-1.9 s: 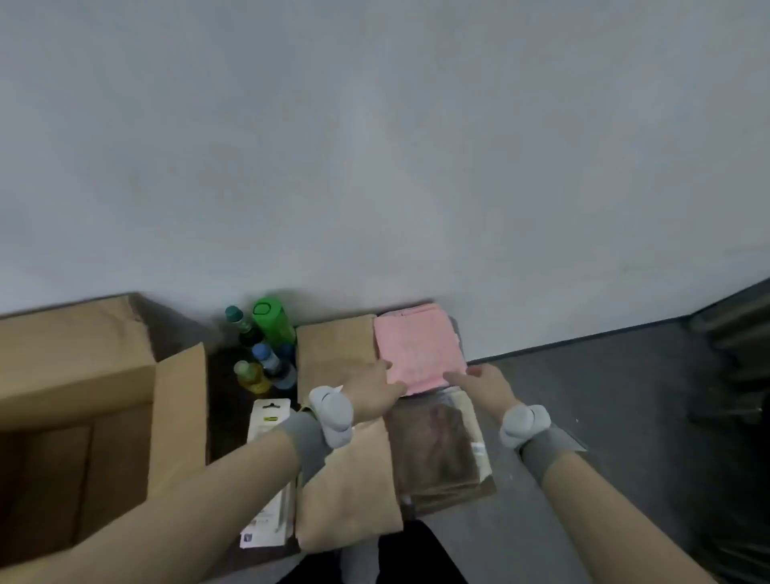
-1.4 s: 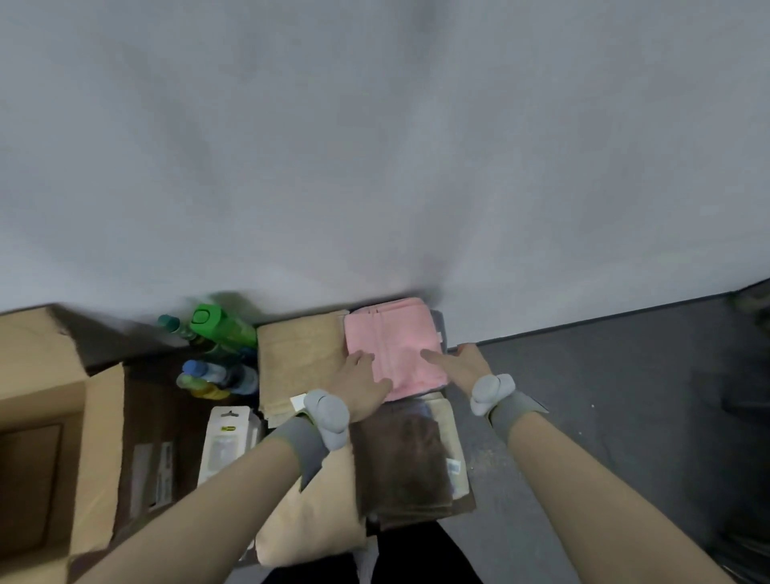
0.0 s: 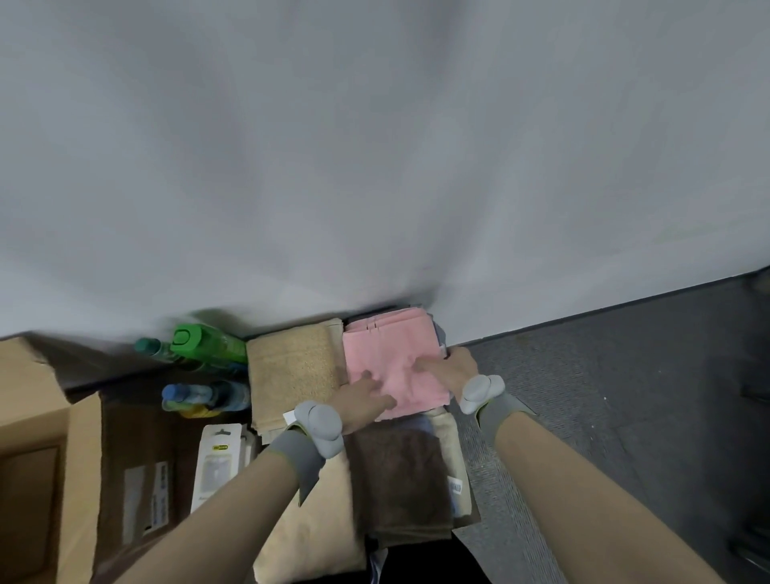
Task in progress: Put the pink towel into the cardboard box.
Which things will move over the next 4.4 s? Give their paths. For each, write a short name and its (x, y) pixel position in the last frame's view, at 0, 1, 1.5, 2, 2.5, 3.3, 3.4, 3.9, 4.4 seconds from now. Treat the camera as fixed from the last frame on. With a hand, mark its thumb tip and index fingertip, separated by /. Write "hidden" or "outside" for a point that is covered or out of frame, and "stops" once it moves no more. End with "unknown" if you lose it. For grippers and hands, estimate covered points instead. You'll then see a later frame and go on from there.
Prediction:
pink folded towel stack: (395, 362) (384, 328) (341, 395) (155, 561) outside outside outside outside outside
left hand: (395, 397)/(382, 376) (335, 345)/(332, 361) (293, 387)/(306, 392) outside/(154, 549) outside outside outside outside outside
right hand: (415, 367)/(435, 367) (390, 324)/(402, 329) (347, 419)/(352, 403) outside/(178, 555) outside outside outside outside outside

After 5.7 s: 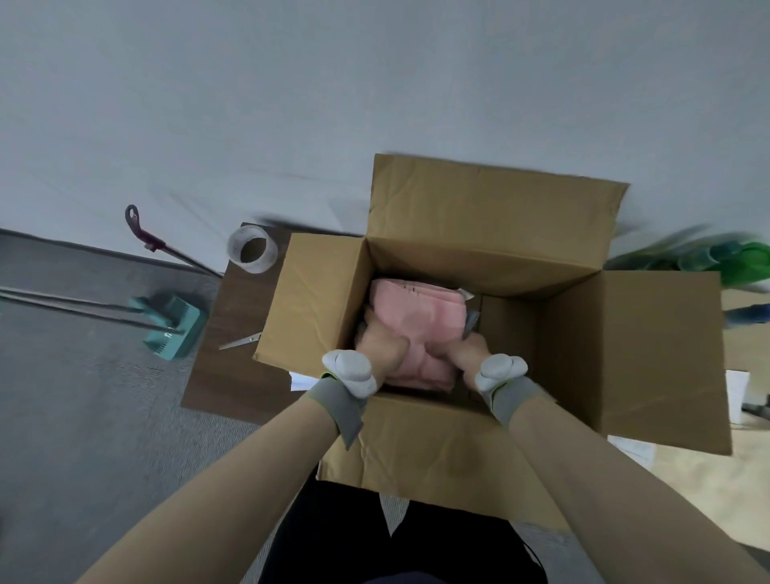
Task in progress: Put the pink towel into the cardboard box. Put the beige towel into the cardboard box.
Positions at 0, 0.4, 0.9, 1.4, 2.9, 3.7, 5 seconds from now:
left hand: (406, 338)/(369, 306) (408, 329)/(412, 290) (407, 330)/(404, 292) (409, 334)/(411, 298) (719, 476)/(745, 490) outside/(750, 422) (730, 439)/(716, 422)
right hand: (424, 347)/(449, 340) (433, 343)/(453, 284) (426, 353)/(427, 295) (446, 337)/(436, 299) (753, 473)/(737, 464) outside (754, 346)/(748, 358)

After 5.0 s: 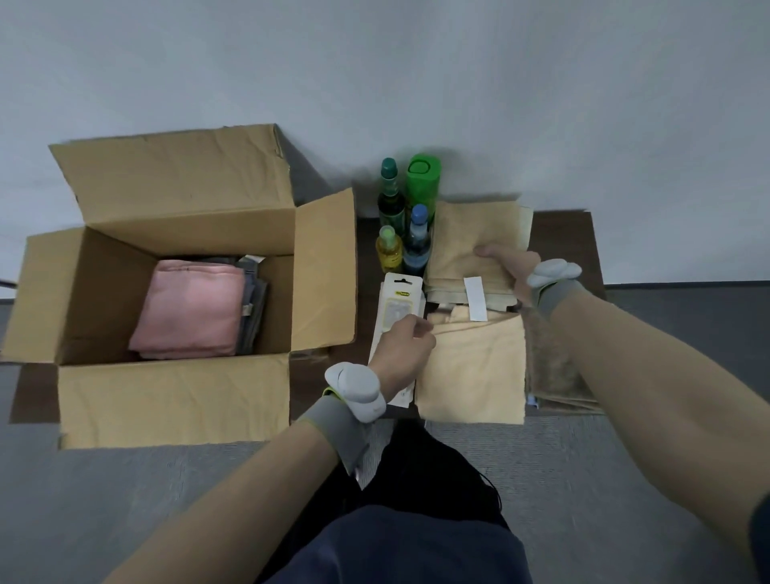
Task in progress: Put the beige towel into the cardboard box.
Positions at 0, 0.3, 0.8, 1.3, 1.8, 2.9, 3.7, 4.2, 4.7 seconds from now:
beige folded towel stack: (476, 250) (477, 255) (529, 258) (543, 236) (254, 194) (129, 233) (161, 256) (193, 274) (205, 280)
left hand: (427, 333)/(431, 322) (426, 335)/(431, 327) (442, 331)/(451, 324) (446, 322)/(447, 314) (109, 213)/(174, 222) outside/(116, 221) (62, 218)/(113, 242) (111, 230)/(167, 240) (183, 276)/(188, 251)
right hand: (471, 249)/(495, 262) (470, 254)/(495, 266) (526, 257)/(552, 270) (546, 239)/(570, 248) (296, 226)/(318, 208) (140, 239)/(189, 233) (190, 250)/(206, 247) (213, 272)/(237, 272) (210, 276)/(255, 266)

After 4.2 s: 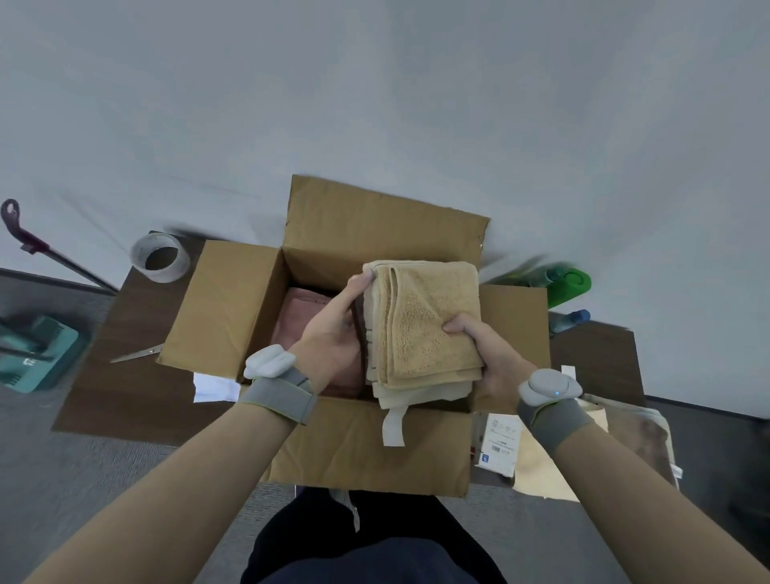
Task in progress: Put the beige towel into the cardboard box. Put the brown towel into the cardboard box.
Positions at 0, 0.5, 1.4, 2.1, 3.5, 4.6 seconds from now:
beige folded towel stack: (422, 326) (410, 330) (410, 345) (407, 346) stops
left hand: (375, 274)/(382, 286) (409, 326)/(378, 297) (407, 337)/(391, 328) (387, 366)/(390, 308) (310, 366)/(338, 315) (444, 332)/(441, 337)
right hand: (442, 329)/(433, 328) (417, 328)/(434, 324) (405, 360)/(401, 315) (404, 368)/(410, 312) (391, 360)/(380, 313) (462, 345)/(450, 339)

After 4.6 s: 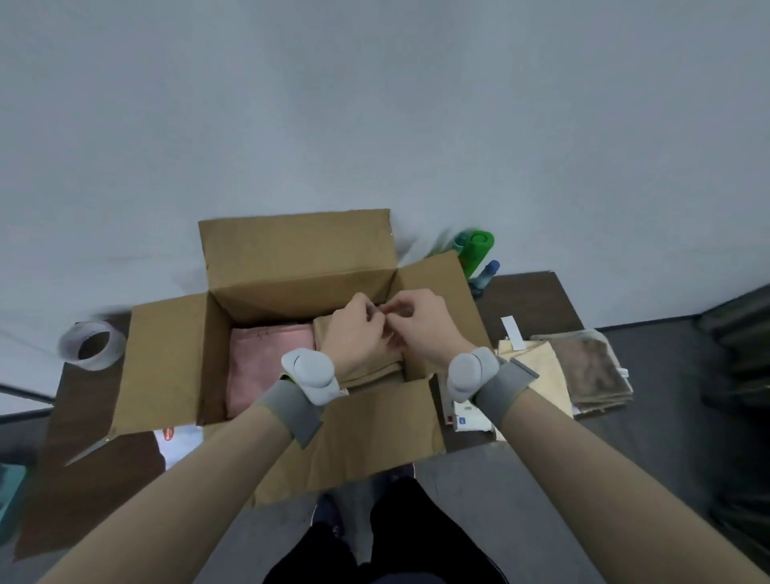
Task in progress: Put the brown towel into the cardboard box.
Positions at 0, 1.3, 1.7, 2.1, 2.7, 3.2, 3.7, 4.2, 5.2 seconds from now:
brown folded towel stack: (591, 367) (591, 367) (576, 369) (578, 375) (634, 321) (598, 272) (435, 264) (296, 333) (272, 349)
left hand: (378, 313)/(377, 319) (571, 351)/(566, 357) (574, 355)/(566, 362) (573, 356)/(566, 362) (587, 338)/(581, 345) (606, 252)/(536, 262) (427, 254)/(392, 265) (283, 325)/(243, 325) (264, 356)/(265, 332)
right hand: (395, 318)/(384, 318) (594, 360)/(629, 357) (589, 370)/(613, 372) (588, 378)/(607, 382) (640, 321)/(644, 325) (610, 272)/(584, 273) (448, 262)/(428, 267) (304, 326)/(323, 323) (295, 357)/(291, 313)

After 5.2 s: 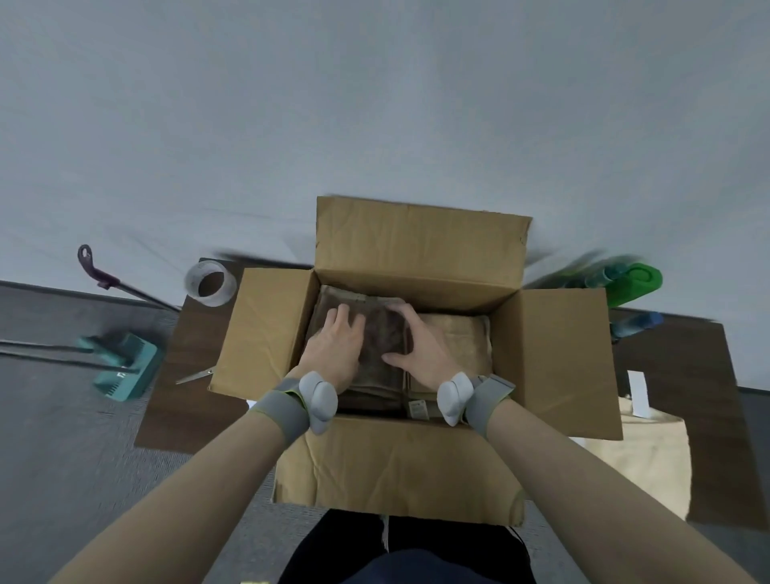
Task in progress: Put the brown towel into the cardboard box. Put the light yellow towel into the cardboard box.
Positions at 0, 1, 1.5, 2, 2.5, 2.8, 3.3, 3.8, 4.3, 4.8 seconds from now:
light yellow folded towel stack: (640, 464) (640, 464) (640, 464) (640, 464) (640, 464) (633, 461) (660, 462) (751, 414) (713, 345) (494, 334)
left hand: (352, 351)/(358, 324) (374, 361)/(380, 347) (608, 457)/(620, 459) (699, 490)/(708, 485) (664, 486)/(640, 454) (657, 494)/(628, 459) (659, 475)/(627, 446) outside/(686, 393) (756, 336)/(673, 335) (488, 312)/(427, 299)
right hand: (382, 358)/(388, 309) (457, 350)/(453, 360) (669, 402)/(647, 432) (687, 454)/(711, 452) (659, 466)/(686, 465) (646, 459)/(659, 471) (681, 466)/(671, 461) outside/(763, 399) outside/(729, 317) (530, 320)/(521, 311)

